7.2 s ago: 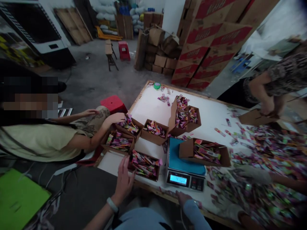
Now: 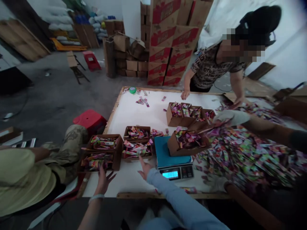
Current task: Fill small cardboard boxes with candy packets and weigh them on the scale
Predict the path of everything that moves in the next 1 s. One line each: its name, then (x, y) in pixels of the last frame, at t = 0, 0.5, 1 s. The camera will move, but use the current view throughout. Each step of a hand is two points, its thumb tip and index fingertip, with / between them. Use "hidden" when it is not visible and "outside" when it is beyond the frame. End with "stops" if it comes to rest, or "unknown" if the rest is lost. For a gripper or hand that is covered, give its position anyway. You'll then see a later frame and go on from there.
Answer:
left hand: (104, 165)/(104, 164) (135, 178)/(137, 177) (144, 173)/(145, 173)
right hand: (140, 172)/(141, 158) (199, 181)/(193, 176) (204, 171)/(198, 166)

